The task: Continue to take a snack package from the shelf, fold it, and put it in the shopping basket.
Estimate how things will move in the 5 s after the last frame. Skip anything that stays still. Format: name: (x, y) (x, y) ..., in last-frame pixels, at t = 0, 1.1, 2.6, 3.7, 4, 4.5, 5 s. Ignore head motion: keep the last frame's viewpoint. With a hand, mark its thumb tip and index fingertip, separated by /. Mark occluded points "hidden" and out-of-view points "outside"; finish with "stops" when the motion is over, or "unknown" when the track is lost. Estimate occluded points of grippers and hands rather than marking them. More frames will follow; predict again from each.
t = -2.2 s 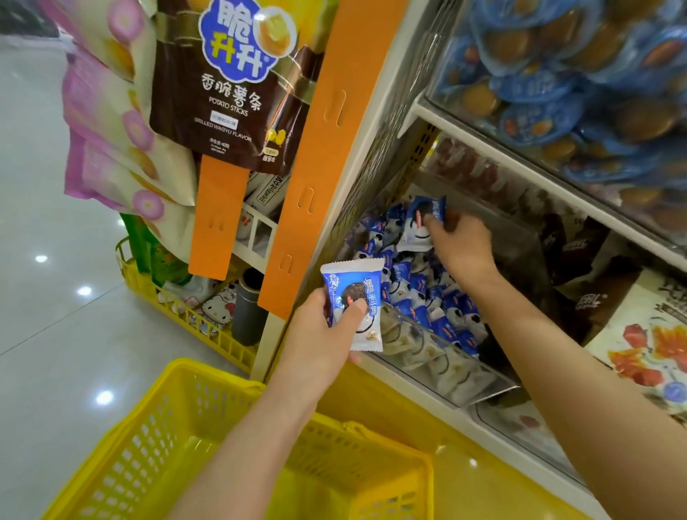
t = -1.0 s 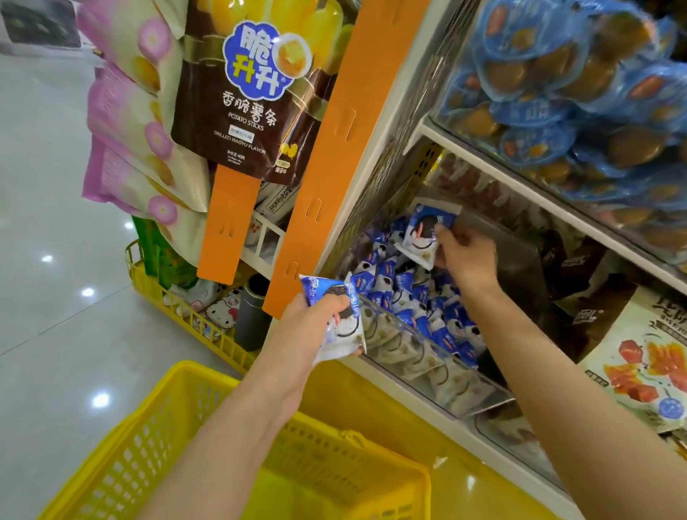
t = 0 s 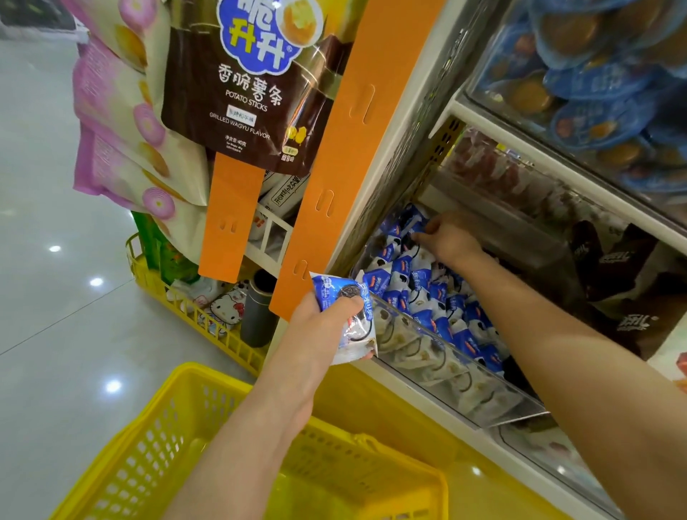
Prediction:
blue and white cookie packet: (348, 317) (384, 349) (389, 413) (401, 464) (405, 425) (394, 414) (383, 461)
left hand: (362, 296)/(357, 287) (397, 338)/(399, 307) (378, 406)/(378, 390) (392, 403)/(394, 430) (364, 378)/(389, 445) (387, 407)/(401, 401) (396, 441)/(387, 417)
right hand: (412, 233)/(425, 243) (410, 320)/(395, 317) (411, 429)/(405, 399) (402, 427)/(400, 421) (420, 418)/(416, 411) (428, 390)/(408, 382) (394, 420)/(407, 445)

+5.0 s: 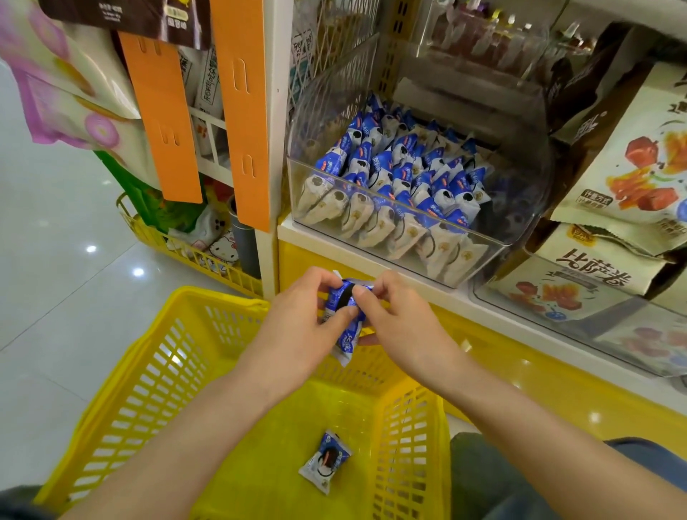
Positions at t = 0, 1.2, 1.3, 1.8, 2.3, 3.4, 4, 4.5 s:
blue and white cookie packet: (345, 317) (345, 319) (346, 312) (338, 284) (336, 236) (311, 185) (309, 217) (290, 204)
blue and white cookie packet: hidden hidden hidden hidden hidden (412, 123) (333, 180) (330, 162)
left hand: (356, 301)/(345, 281) (335, 298)/(347, 279) (331, 294)/(347, 276) (318, 287)/(339, 264) (352, 220)/(354, 214) (313, 170)/(312, 165) (328, 167)/(340, 189) (305, 165)/(324, 158)
right hand: (351, 282)/(364, 300) (339, 301)/(342, 281) (339, 299)/(343, 277) (337, 267)/(344, 249) (341, 216)/(339, 234) (401, 128)/(417, 142) (332, 188)/(329, 194) (327, 159)/(320, 185)

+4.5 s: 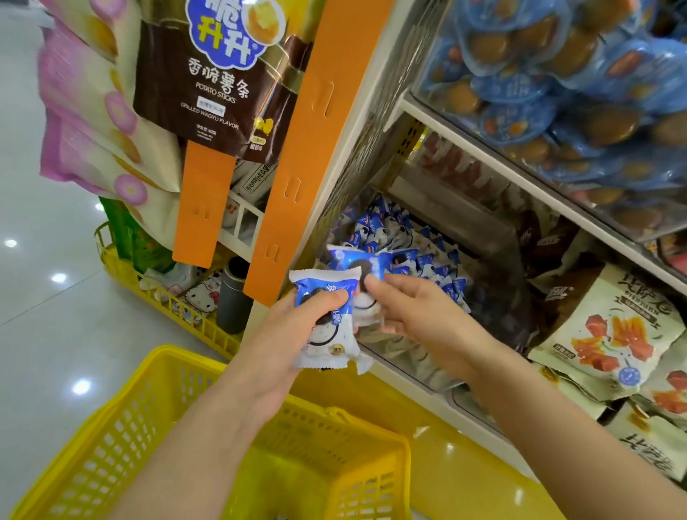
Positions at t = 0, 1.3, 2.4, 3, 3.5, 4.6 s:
blue and white cookie packet: (325, 318) (321, 317) (340, 337) (314, 358) (333, 376) (348, 431)
blue and white cookie packet: (361, 281) (401, 240) hidden hidden hidden hidden
left hand: (349, 292)/(359, 280) (335, 289)/(336, 285) (354, 314)/(354, 297) (317, 319)/(334, 331) (348, 403)/(348, 365) (368, 462)/(366, 434)
right hand: (360, 280)/(347, 296) (391, 240)/(411, 253) (364, 293)/(356, 292) (334, 353)/(337, 345) (354, 371)/(371, 347) (409, 415)/(400, 429)

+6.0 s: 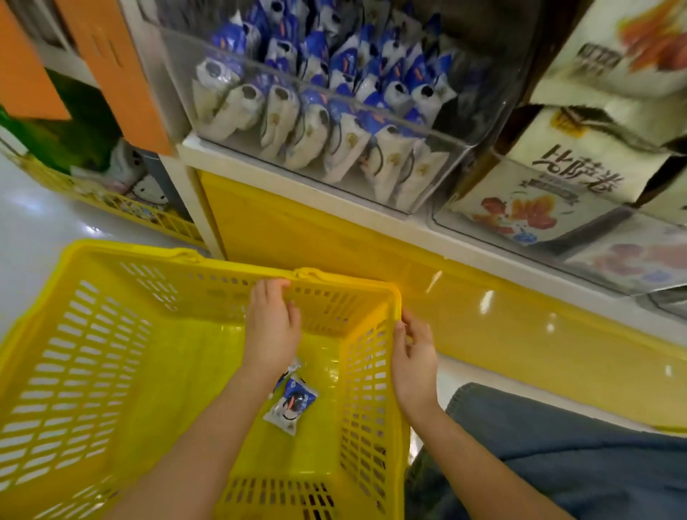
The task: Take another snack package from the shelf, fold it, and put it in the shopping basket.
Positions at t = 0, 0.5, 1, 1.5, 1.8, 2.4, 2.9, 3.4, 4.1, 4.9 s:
blue and white cookie packet: hidden hidden hidden (361, 12) outside (238, 213) (251, 217) (257, 207) (251, 268) (222, 190)
left hand: (291, 298)/(287, 282) (287, 255)/(285, 230) (244, 37)/(253, 63) (235, 37)/(247, 83) (229, 18)/(252, 5) (222, 149)/(233, 157) (239, 145)/(249, 156) (225, 184)/(229, 178) (232, 209)/(244, 223) (214, 177)/(250, 188)
right hand: (399, 321)/(396, 304) (382, 277)/(365, 263) outside/(359, 22) (352, 21)/(369, 39) outside (248, 156)/(236, 173) (251, 151)/(250, 164) (284, 233)/(283, 219) (242, 212)/(238, 224) (236, 217)/(224, 213)

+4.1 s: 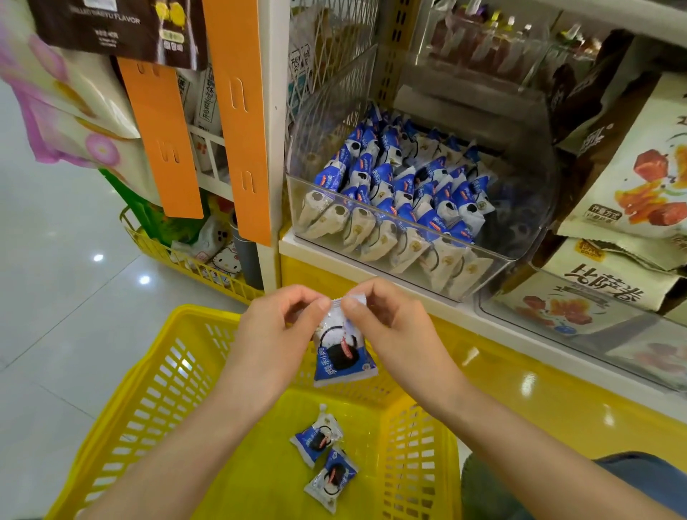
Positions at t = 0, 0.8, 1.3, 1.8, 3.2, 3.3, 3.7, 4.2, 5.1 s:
blue and white cookie packet: (342, 343) (328, 285) (346, 304) (347, 311) (351, 239) (357, 221) (439, 122) (426, 161) hidden
left hand: (329, 296)/(339, 309) (322, 275)/(343, 282) (343, 306)/(339, 271) (351, 297)/(354, 278) (355, 240)/(360, 216) (364, 226)/(363, 201) (361, 175)/(362, 183) (352, 186)/(348, 206) (349, 184)/(354, 207)
right hand: (339, 300)/(337, 310) (341, 307)/(332, 303) (366, 274)/(359, 285) (351, 287)/(358, 299) (357, 248)/(350, 222) (360, 228)/(347, 210) (441, 113)/(442, 116) (414, 160)/(433, 157) (423, 167)/(436, 176)

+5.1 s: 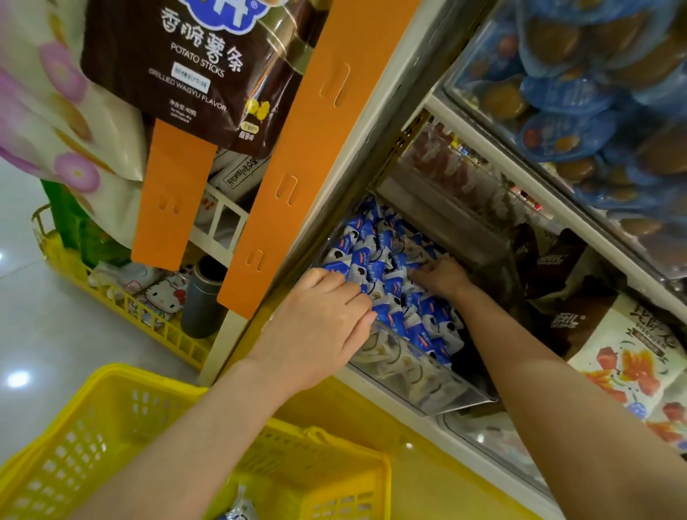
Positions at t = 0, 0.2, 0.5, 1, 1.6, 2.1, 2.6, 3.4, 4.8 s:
blue and white cookie packet: hidden (414, 262) (426, 241) (408, 358) (325, 444) (334, 438) (331, 420) (346, 473) (350, 425)
left hand: (376, 305)/(364, 316) (376, 305)/(364, 318) (378, 303)/(371, 302) (364, 371)/(365, 349) (324, 391)/(329, 411) (349, 411)/(331, 397) (324, 402)/(335, 403) (337, 418)/(339, 450) (350, 432)/(345, 389)
right hand: (408, 270)/(421, 284) (404, 268)/(410, 276) (429, 239)/(432, 246) (408, 372)/(415, 342) (331, 403)/(331, 404) (357, 396)/(348, 402) (325, 444)/(327, 403) (345, 429)/(343, 433) (366, 403)/(361, 396)

